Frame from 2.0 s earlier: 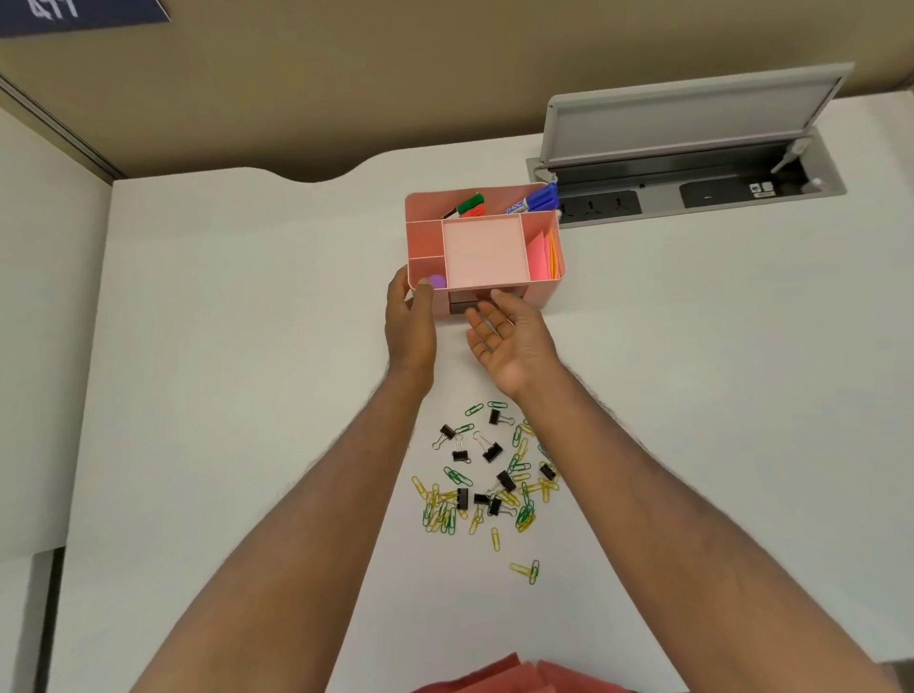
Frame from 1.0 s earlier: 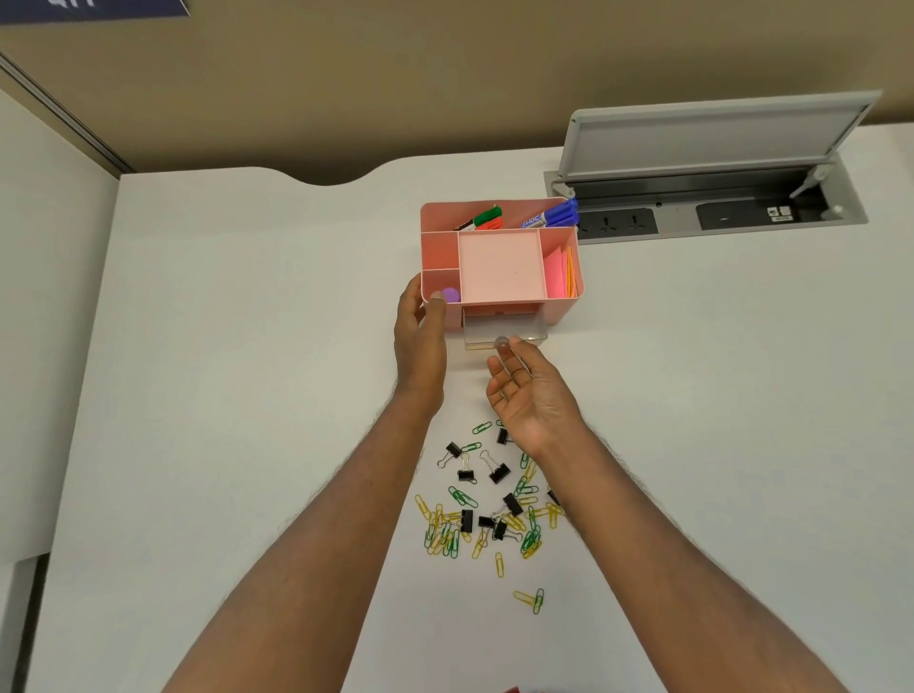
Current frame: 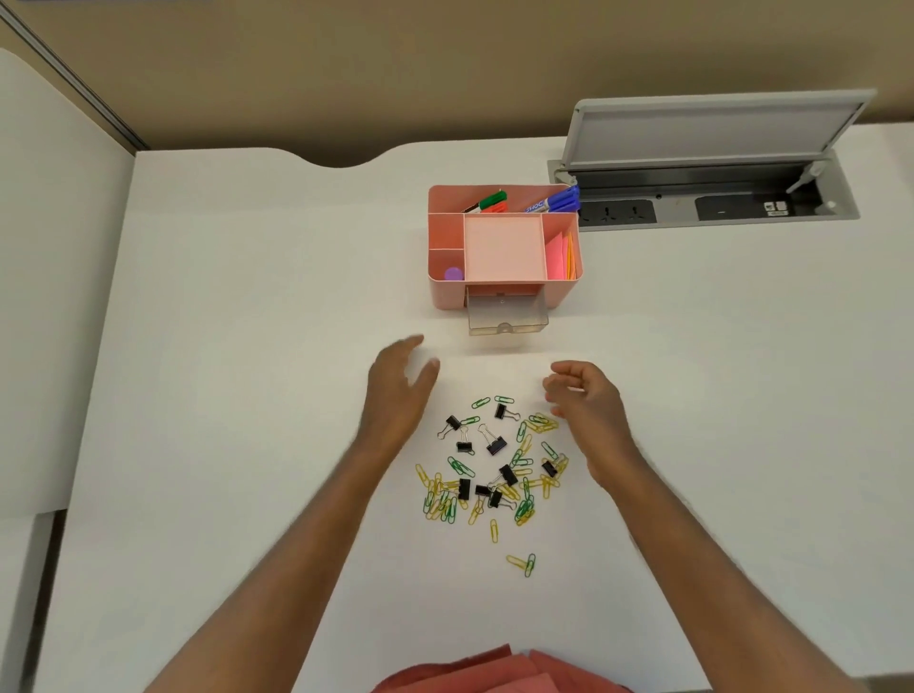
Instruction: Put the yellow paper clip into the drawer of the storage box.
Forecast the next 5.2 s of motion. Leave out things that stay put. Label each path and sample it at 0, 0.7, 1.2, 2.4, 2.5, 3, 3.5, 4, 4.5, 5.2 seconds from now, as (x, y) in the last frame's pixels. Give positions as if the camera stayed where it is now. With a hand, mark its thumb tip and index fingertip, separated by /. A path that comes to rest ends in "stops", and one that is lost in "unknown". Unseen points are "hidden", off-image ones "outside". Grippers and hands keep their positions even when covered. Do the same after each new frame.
few yellow and green paper clips: (541, 423) (533, 433) (529, 437) (507, 298) (510, 316) stops
left hand: (433, 373)/(420, 350) (432, 492)/(438, 460) (421, 483)/(438, 466) (464, 336)/(473, 331) (471, 312)/(483, 306) (491, 294)/(503, 293) (448, 438)/(439, 417) (438, 433)/(445, 425) (450, 425)/(444, 408) (445, 437)/(435, 432)
right hand: (549, 387)/(553, 372) (540, 444)/(531, 425) (543, 451)/(537, 447) (528, 301)/(506, 295) (527, 300)/(508, 294) (555, 376)/(543, 364) (533, 419)/(478, 399) (553, 446)/(541, 419) (518, 438)/(521, 402) (524, 450)/(522, 434)

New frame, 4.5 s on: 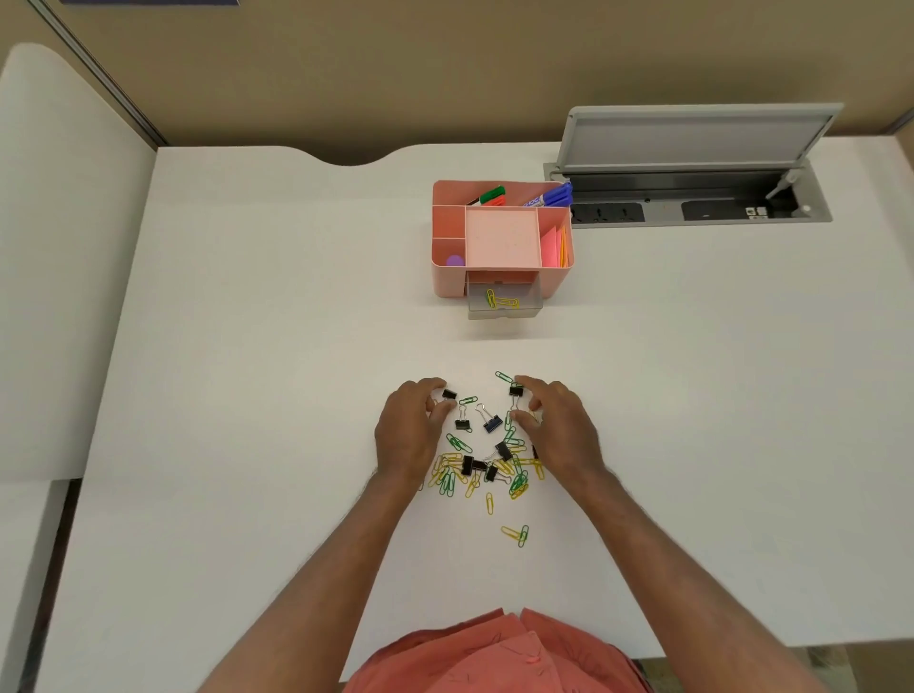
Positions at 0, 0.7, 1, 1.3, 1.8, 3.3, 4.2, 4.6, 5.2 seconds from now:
yellow paper clip: hidden (442, 411) (443, 408) (438, 406) (482, 314) hidden hidden hidden hidden
black binder clip: (536, 453) hidden hidden hidden hidden hidden (531, 447) (536, 435) (543, 415)
left hand: (450, 402)/(445, 386) (445, 413)/(435, 409) (432, 414)/(439, 414) (431, 411)/(436, 410) (477, 318)/(486, 314) (446, 483)/(442, 444) (427, 468)/(441, 450) (432, 469)/(446, 469) (436, 464)/(447, 459)
right hand: (514, 415)/(516, 382) (519, 427)/(517, 413) (547, 433)/(525, 422) (540, 432)/(528, 412) (538, 435)/(524, 422) (508, 437)/(499, 430) (550, 464)/(544, 456) (555, 451)/(549, 445) (537, 474)/(532, 444)

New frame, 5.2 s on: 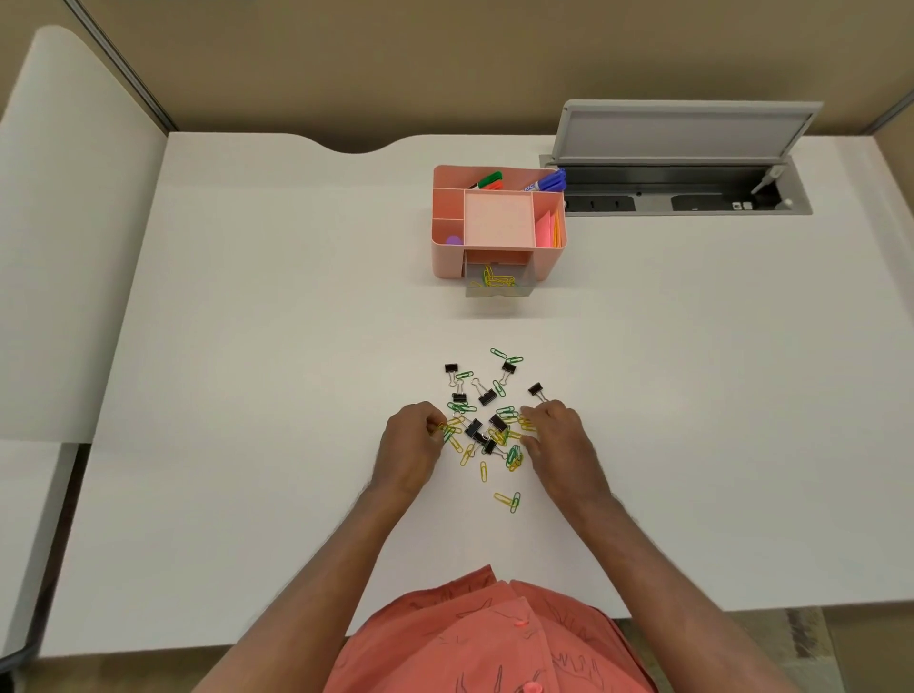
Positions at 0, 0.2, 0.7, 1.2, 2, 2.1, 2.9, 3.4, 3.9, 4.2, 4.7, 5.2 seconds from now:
small bunch of yellow paper clips: (447, 426) (442, 424) (492, 279) (497, 274) (497, 274) (497, 274) hidden hidden hidden hidden hidden hidden
small bunch of yellow and green paper clips: (526, 423) (522, 422) (517, 423) (541, 324) (502, 276) (502, 276) (502, 276) (502, 276) hidden hidden hidden hidden
pinch of yellow and green paper clips: hidden hidden (447, 431) (447, 431) (446, 430) (448, 428) (461, 426) (456, 426) (458, 382) (474, 314) (497, 263) (492, 271)
cluster of green and yellow paper clips: (514, 457) (514, 457) (514, 457) (514, 457) (514, 457) (514, 457) (512, 458) (512, 452) (522, 289) (497, 272) stops
left hand: (433, 433)/(443, 428) (430, 430)/(444, 424) (479, 283)/(495, 276) (482, 268)/(496, 258) (453, 440)/(445, 415) (452, 435)/(448, 417) (444, 434)/(455, 432) (446, 433)/(453, 430) (451, 386)/(458, 382) (465, 322)/(472, 315) (487, 256)/(499, 255) (463, 361)/(466, 348)
right hand: (529, 444)/(525, 416) (539, 434)/(529, 427) (541, 434)/(524, 426) (544, 333)/(539, 321) (518, 298)/(509, 294) (512, 348)/(505, 342) (498, 512)/(508, 449) (527, 462)/(517, 454) (525, 292)/(516, 285) (515, 263)/(500, 262) (549, 319)/(540, 309) (523, 441)/(510, 403)

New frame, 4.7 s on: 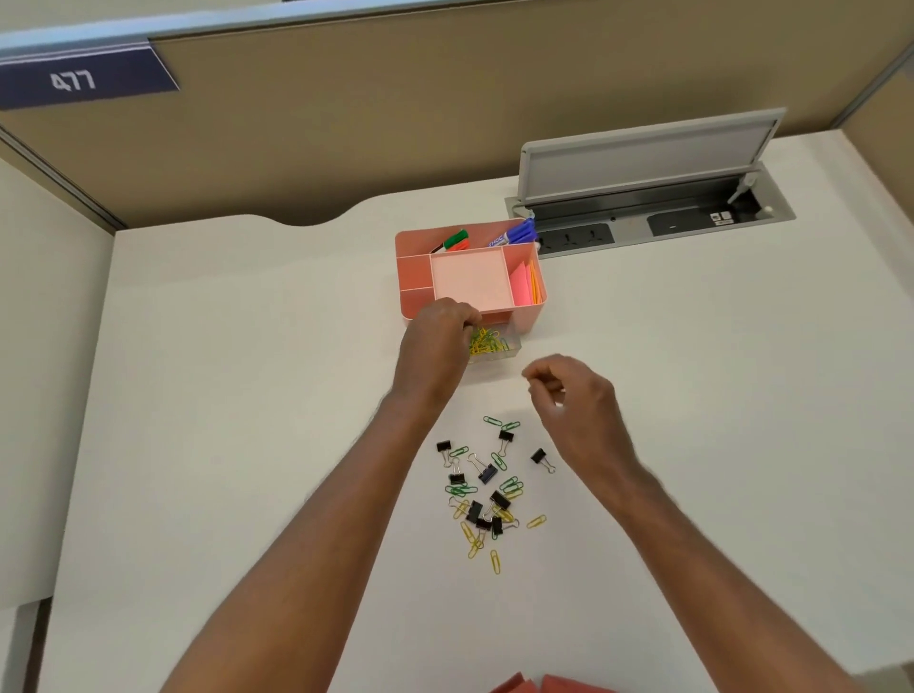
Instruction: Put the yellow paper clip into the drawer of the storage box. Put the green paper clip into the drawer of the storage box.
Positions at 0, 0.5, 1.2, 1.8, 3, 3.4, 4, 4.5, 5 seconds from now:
few green paper clips: (460, 490) (460, 490) (463, 495) (464, 507) (460, 498) (453, 502) (470, 368) (477, 335) (472, 341)
few green and yellow paper clips: (511, 487) (511, 490) (519, 513) (530, 512) (482, 344) hidden hidden hidden hidden
left hand: (463, 327)/(477, 323) (454, 448)/(456, 432) (461, 527)/(456, 502) (453, 518)/(461, 508) (448, 508)/(455, 507) (442, 510)/(449, 511) (461, 375)/(472, 367) (469, 328)/(472, 322) (455, 498)/(447, 486)
right hand: (541, 389)/(529, 381) (534, 524)/(513, 482) (530, 519)/(521, 517) (541, 521)/(535, 517) (512, 343)/(504, 340) (498, 569)/(545, 527) (548, 576)/(532, 555) (548, 510)/(531, 505) (519, 422)/(512, 417)

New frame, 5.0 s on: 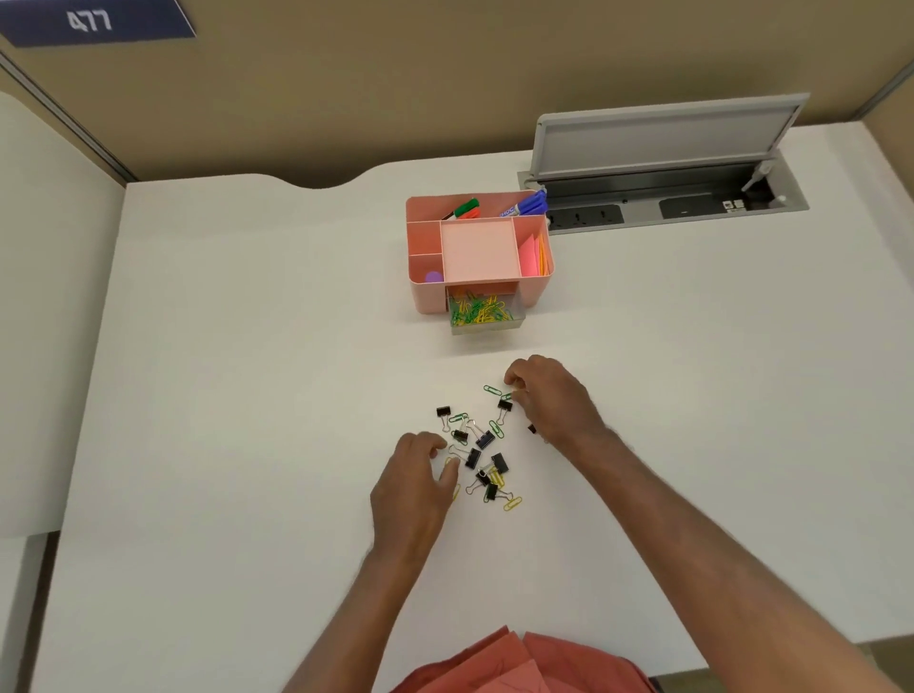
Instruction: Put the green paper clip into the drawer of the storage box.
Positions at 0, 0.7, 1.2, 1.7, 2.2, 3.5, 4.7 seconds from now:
pair of green paper clips: (501, 393) (488, 383) (488, 387) (511, 385) (515, 328) (488, 311) hidden
yellow paper clip: (448, 474) (446, 459) (454, 463) (476, 337) (487, 303) hidden hidden
left hand: (451, 459)/(444, 447) (435, 465)/(443, 463) (434, 470)/(445, 470) (469, 344)/(475, 343) (473, 318)/(480, 312) (447, 419)/(456, 424) (448, 491)/(454, 494)
right hand: (517, 391)/(511, 386) (501, 377)/(491, 376) (506, 385)/(501, 385) (528, 391)/(526, 392) (524, 336)/(518, 332) (497, 424)/(498, 420) (514, 447)/(515, 440)

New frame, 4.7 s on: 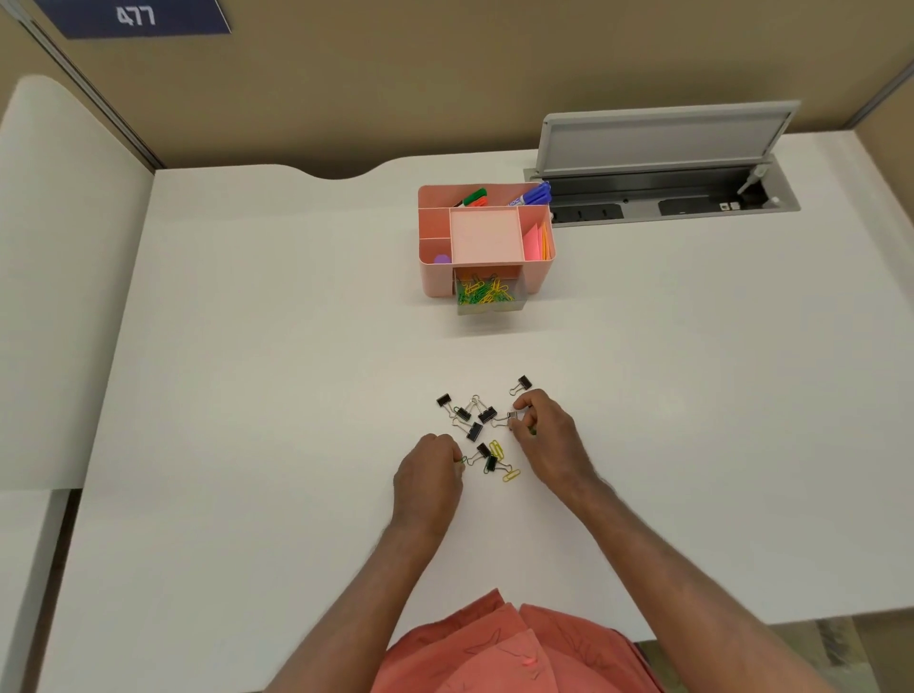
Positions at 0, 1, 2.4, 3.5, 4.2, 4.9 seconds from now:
handful of yellow and green paper clips: (531, 426) (510, 438) (521, 441) (546, 471) (556, 456) (549, 442)
black binder clip: (491, 463) (491, 463) (491, 463) (521, 468) (524, 458) (520, 437)
left hand: (451, 460)/(456, 464) (446, 458)/(459, 456) (502, 435)/(510, 431) (515, 463)/(511, 444) (519, 460)/(514, 462) (516, 457)/(505, 445)
right hand: (514, 421)/(515, 414) (500, 438)/(511, 440) (528, 429)/(506, 430) (531, 483)/(539, 483) (533, 455)/(537, 457) (523, 444)/(529, 437)

